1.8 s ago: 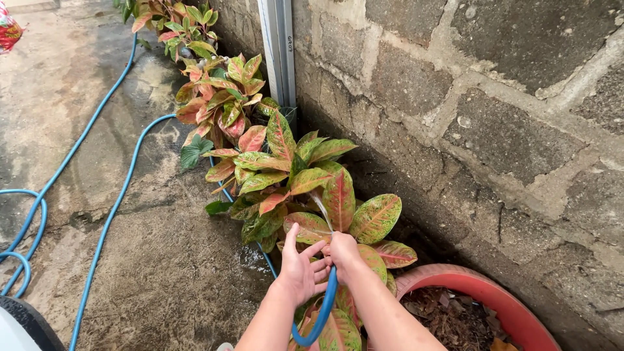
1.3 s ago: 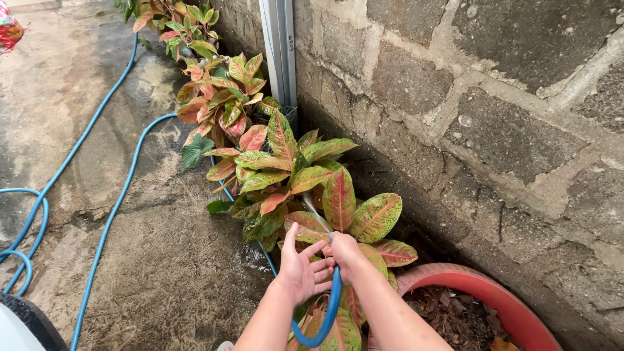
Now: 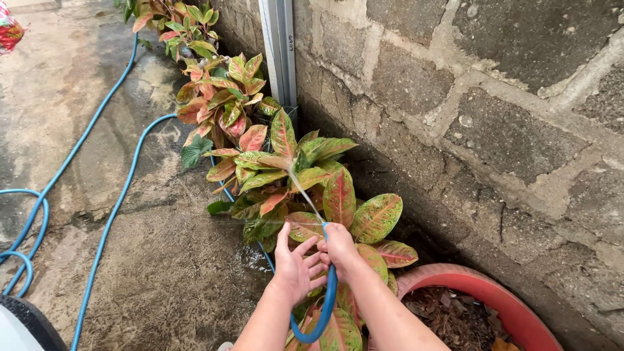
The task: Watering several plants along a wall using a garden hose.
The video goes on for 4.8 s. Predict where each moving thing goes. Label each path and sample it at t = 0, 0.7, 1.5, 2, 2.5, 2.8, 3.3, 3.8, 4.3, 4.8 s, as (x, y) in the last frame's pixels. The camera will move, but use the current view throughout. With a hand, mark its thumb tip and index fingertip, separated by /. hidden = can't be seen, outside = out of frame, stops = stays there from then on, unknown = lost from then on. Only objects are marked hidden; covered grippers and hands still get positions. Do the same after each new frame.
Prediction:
blue garden hose: (331, 284) (331, 287) (316, 262) (311, 243) (304, 227) (299, 218) stops
left hand: (286, 223)/(318, 237) (293, 225)/(325, 241) (267, 205)/(299, 218) (257, 187)/(293, 199) (246, 167)/(285, 180) (234, 156)/(277, 170) (227, 155)/(277, 170) (228, 155)/(278, 170) stops
right hand: (328, 225)/(322, 227) (335, 231)/(329, 238) (306, 205)/(302, 212) (297, 187)/(295, 193) (288, 168)/(285, 176) (282, 158)/(280, 164) (278, 152)/(274, 156) stops

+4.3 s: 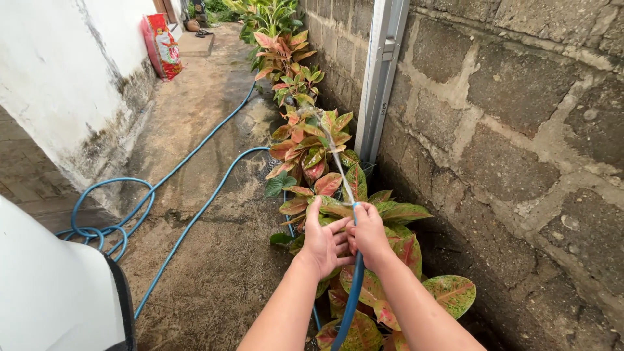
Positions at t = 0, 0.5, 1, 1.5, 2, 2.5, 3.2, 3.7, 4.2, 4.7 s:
blue garden hose: (358, 276) (360, 275) (359, 279) (362, 285) (362, 289) (368, 285) (367, 286) (368, 292) (368, 291) (366, 279)
left hand: (315, 197)/(356, 218) (316, 199)/(357, 220) (322, 202)/(360, 225) (329, 208)/(364, 232) (343, 226)/(366, 251) (360, 239)/(375, 267) (366, 242)/(372, 264) (353, 238)/(368, 260) (353, 219)/(366, 247) (347, 202)/(369, 224)
right hand: (359, 204)/(352, 207) (360, 207)/(354, 208) (362, 211)/(357, 213) (363, 218)/(358, 219) (368, 225)/(365, 228) (368, 224)/(367, 225) (375, 226)/(370, 226) (368, 223)/(366, 225) (367, 220)/(365, 222) (364, 211)/(360, 212)

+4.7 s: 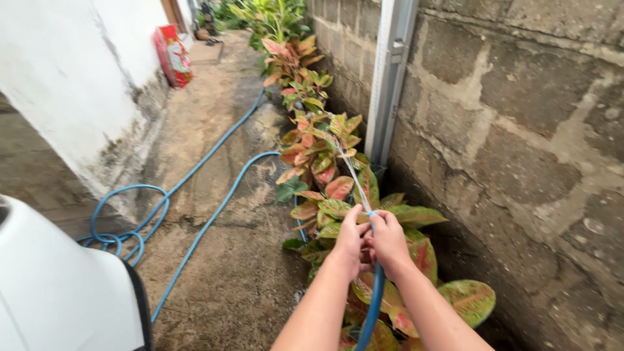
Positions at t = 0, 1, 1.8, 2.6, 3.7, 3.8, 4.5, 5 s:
blue garden hose: (378, 283) (377, 268) (376, 264) (377, 272) (373, 268) (374, 271) (376, 337) (378, 346)
left hand: (357, 204)/(380, 226) (349, 195)/(377, 213) (343, 190)/(374, 208) (351, 195)/(379, 215) (349, 193)/(378, 214) (348, 196)/(378, 216) (357, 253)/(381, 277) (359, 259)/(384, 284)
right hand: (375, 214)/(370, 214) (372, 202)/(368, 205) (372, 196)/(368, 199) (377, 201)/(372, 205) (374, 201)/(369, 204) (375, 203)/(369, 207) (376, 263)/(373, 265) (381, 270)/(379, 272)

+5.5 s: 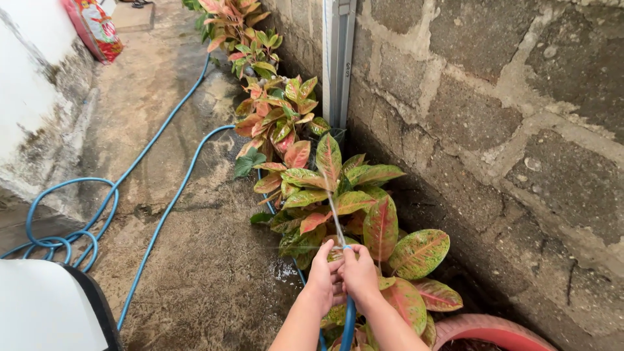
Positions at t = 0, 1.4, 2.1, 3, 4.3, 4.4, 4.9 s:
blue garden hose: (350, 313) (349, 336) (352, 334) outside outside outside outside
left hand: (329, 241)/(354, 261) (340, 303)/outside (344, 312)/outside outside (373, 340)/(392, 347) (382, 339)/(389, 347) outside
right hand: (347, 248)/(346, 250) (362, 277)/(355, 287) (358, 283)/(354, 281) outside (380, 331)/(378, 325) (386, 333)/(387, 328) (392, 345)/(389, 340)

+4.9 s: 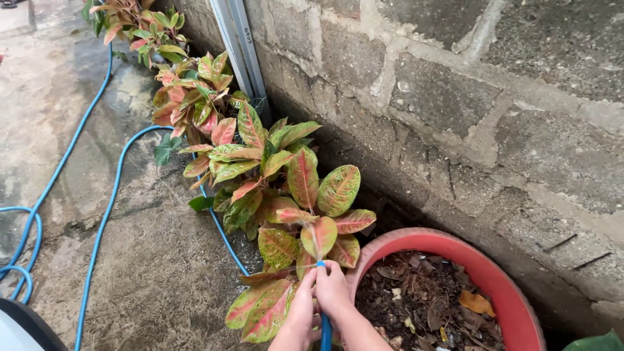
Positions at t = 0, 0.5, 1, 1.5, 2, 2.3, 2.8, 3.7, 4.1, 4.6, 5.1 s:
blue garden hose: (326, 328) (325, 327) (312, 321) (305, 327) (295, 330) (293, 328) (305, 314) (303, 333) (303, 337) stops
left hand: (312, 271)/(333, 287) (308, 271)/(329, 284) (297, 265)/(318, 290) (296, 257)/(305, 281) (292, 261)/(304, 278) (287, 253)/(299, 272) (272, 248)/(291, 269) (277, 270)/(307, 275) (279, 273)/(307, 277) (280, 274)/(306, 281) (279, 275)/(305, 284)
right hand: (319, 265)/(318, 264) (316, 264)/(315, 263) (305, 262)/(305, 261) (305, 260)/(297, 264) (301, 263)/(294, 269) (298, 258)/(295, 264) (303, 244)/(300, 259) (301, 267)/(298, 267) (298, 271)/(295, 270) stops

